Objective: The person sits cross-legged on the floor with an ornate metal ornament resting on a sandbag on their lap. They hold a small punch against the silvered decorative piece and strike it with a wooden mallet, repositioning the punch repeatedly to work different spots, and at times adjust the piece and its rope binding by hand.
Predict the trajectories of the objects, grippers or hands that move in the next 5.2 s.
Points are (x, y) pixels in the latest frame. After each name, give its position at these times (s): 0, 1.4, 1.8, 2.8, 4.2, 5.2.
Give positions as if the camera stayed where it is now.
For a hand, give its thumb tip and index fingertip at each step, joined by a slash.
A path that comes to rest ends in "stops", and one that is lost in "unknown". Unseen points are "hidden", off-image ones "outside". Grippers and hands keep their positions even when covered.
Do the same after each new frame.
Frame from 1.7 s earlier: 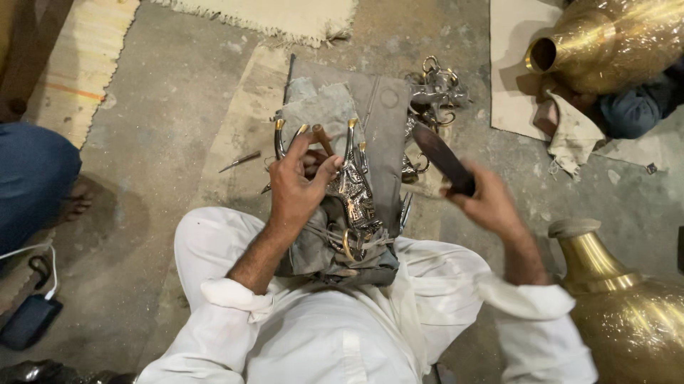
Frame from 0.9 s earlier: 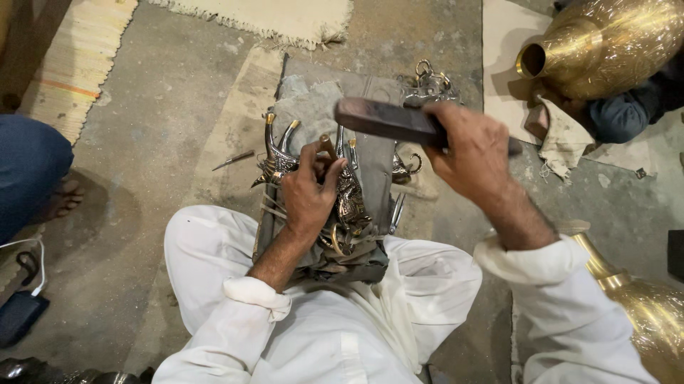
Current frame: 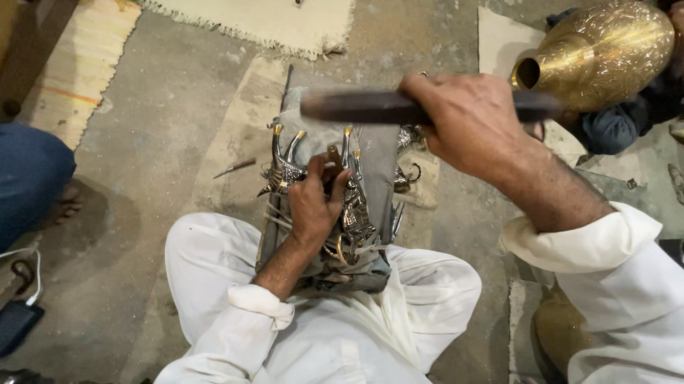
dark wooden mallet stick: (430, 107) (409, 279) (405, 279) (439, 227) (457, 213) (453, 207)
small brown punch: (335, 158) (285, 156) (298, 153) (363, 183) (369, 183) (369, 177)
left hand: (347, 170)/(331, 160) (304, 173)/(292, 156) (315, 172)/(302, 152) (356, 196)/(367, 180) (359, 194)/(367, 178) (361, 193)/(368, 170)
right hand: (427, 120)/(413, 99) (391, 273)/(394, 272) (387, 262)/(387, 259) (421, 240)/(433, 224) (456, 217)/(460, 196) (453, 213)/(455, 187)

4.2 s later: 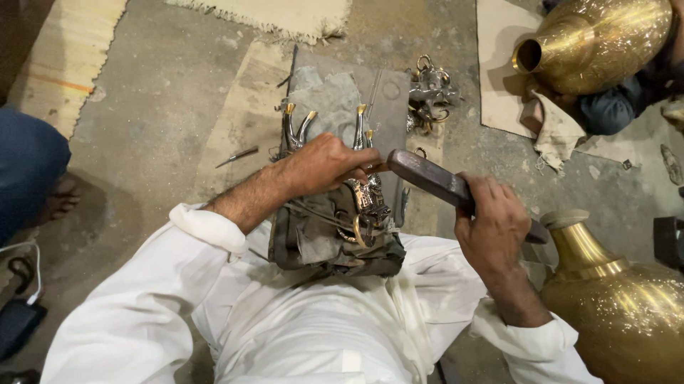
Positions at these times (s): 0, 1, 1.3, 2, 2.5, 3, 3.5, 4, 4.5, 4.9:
dark wooden mallet stick: (465, 195) (461, 190) (461, 181) (475, 183) (464, 178) (464, 186) (457, 184) (461, 191) (450, 170) (468, 161)
small brown punch: (375, 169) (375, 163) (376, 163) (379, 163) (378, 159) (378, 159) (379, 159) (373, 151) stops
left hand: (366, 179)/(374, 163) (367, 178)/(375, 155) (367, 177)/(371, 158) (367, 177)/(377, 156) (367, 176)/(375, 153) (364, 176)/(376, 151) (367, 175)/(377, 152) (362, 166)/(373, 144) stops
right hand: (463, 199)/(468, 178) (461, 196)/(462, 169) (463, 193)/(469, 170) (460, 194)/(467, 176) (463, 191)/(468, 169) (459, 188)/(470, 168) (459, 191)/(467, 170) (457, 200)/(462, 177) (454, 184)/(459, 161) (449, 181)/(458, 159)

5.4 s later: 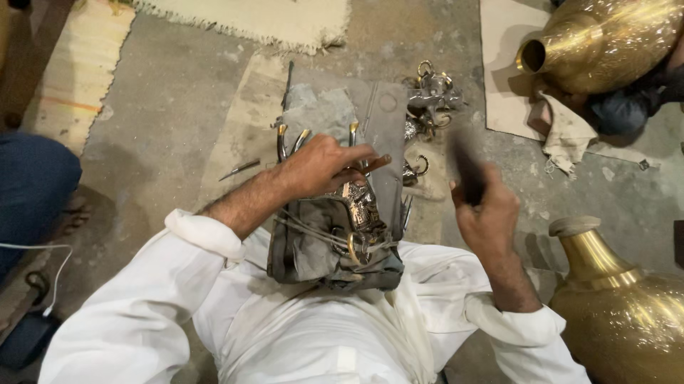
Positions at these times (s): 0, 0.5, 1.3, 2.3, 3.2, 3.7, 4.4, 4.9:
dark wooden mallet stick: (469, 173) (482, 167) (467, 172) (463, 168) (455, 183) (449, 194) (448, 189) (459, 185)
right hand: (452, 187)/(465, 167) (453, 185)/(466, 169) (449, 193)/(459, 174) (444, 189)/(458, 171) (442, 194)/(456, 176) (448, 204)/(452, 185) (446, 197)/(453, 174) (449, 194)/(462, 177)

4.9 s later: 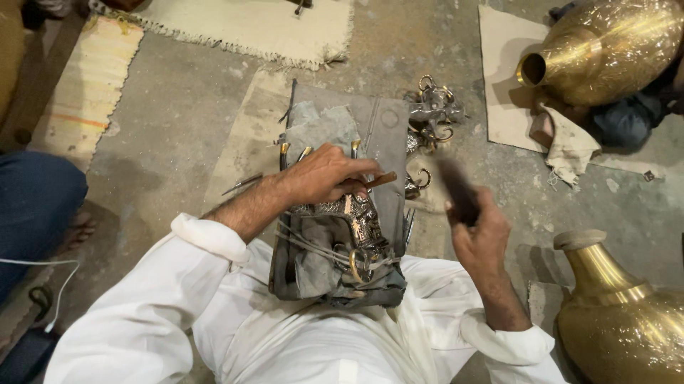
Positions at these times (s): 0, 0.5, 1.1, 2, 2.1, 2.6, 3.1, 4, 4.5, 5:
dark wooden mallet stick: (462, 198) (487, 197) (473, 202) (434, 152) (435, 155) (435, 147) (435, 126) (438, 154) (437, 151) (435, 138)
small brown punch: (382, 179) (383, 183) (381, 182) (350, 152) (350, 152) (353, 150) (354, 150) (351, 151) (355, 151) (358, 154)
left hand: (364, 195)/(376, 174) (364, 194)/(379, 177) (361, 192)/(380, 175) (353, 173)/(346, 146) (355, 172)/(344, 147) (355, 173)/(347, 147) (353, 172)/(347, 147) (350, 173)/(348, 144) (346, 173)/(351, 143) (351, 174)/(356, 146)
right hand: (452, 207)/(464, 190) (455, 213)/(467, 199) (455, 219)/(464, 199) (428, 164)/(427, 134) (428, 160)/(426, 131) (432, 160)/(429, 129) (430, 159)/(435, 135) (437, 167)/(432, 136) (434, 165)/(436, 138) (431, 166)/(436, 145)

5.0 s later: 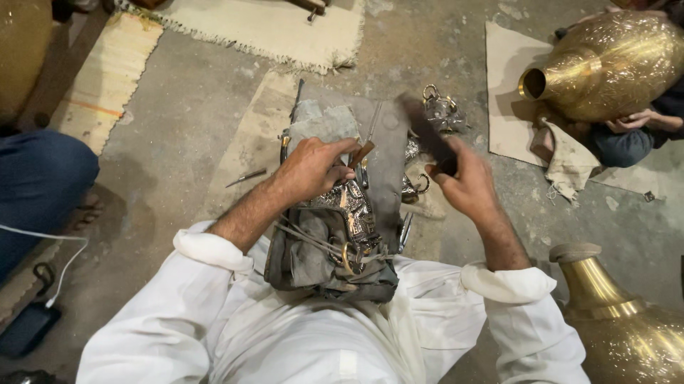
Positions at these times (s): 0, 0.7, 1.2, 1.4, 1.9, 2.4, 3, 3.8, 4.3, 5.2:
dark wooden mallet stick: (436, 144) (429, 172) (437, 180) (445, 139) (438, 160) (438, 224) (375, 326) stops
small brown punch: (360, 155) (364, 159) (358, 157) (351, 152) (355, 153) (301, 189) (244, 202) (239, 166) (279, 251) (309, 235)
grey binding rope loop: (321, 244) (321, 244) (321, 244) (321, 244) (321, 244) (321, 244) (321, 244) (325, 243) (322, 250) (353, 239)
left hand: (352, 174)/(358, 147) (353, 178)/(362, 153) (350, 179)/(359, 146) (347, 173)/(347, 145) (348, 173)/(349, 150) (305, 207)/(303, 187) (249, 192)/(261, 183) (254, 154)/(250, 143) (289, 256)/(295, 243) (335, 242)/(328, 233)
right hand: (431, 172)/(437, 152) (434, 187)/(441, 162) (437, 190)/(439, 169) (436, 170)/(443, 147) (438, 171)/(440, 143) (420, 231)/(425, 222) (397, 250)/(402, 237) (379, 252)/(386, 245) (366, 262)/(369, 253) (378, 256)/(372, 225)

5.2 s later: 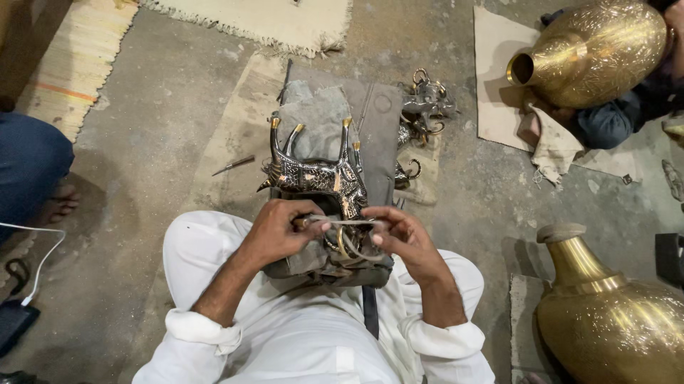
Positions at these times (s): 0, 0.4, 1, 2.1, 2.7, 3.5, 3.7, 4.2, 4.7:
small brown punch: (301, 223) (319, 211) (274, 170) (251, 153) (359, 149) (362, 144) (364, 145) (363, 147) (347, 146)
silver ram figurine with gold horns and hooves: (325, 178) (325, 178) (328, 181) (341, 187) (352, 190) stops
grey binding rope loop: (348, 224) (357, 218) (322, 167) (320, 152) (376, 152) (288, 147) (290, 144) (287, 151) (370, 153)
left hand: (327, 230)/(320, 221) (335, 205)/(327, 204) (274, 167)/(267, 136) (275, 154)/(271, 152) (375, 178)/(359, 145) (379, 174)/(367, 134) (378, 174)/(367, 133) (381, 177)/(363, 126) (372, 143)/(361, 122)
right hand: (371, 242)/(364, 211) (366, 257)/(366, 224) (352, 158)/(351, 138) (366, 156)/(363, 154) (384, 150)/(375, 149) (353, 131)/(362, 141) (354, 132)/(358, 138) (372, 144)/(377, 136) (382, 159)/(381, 141)

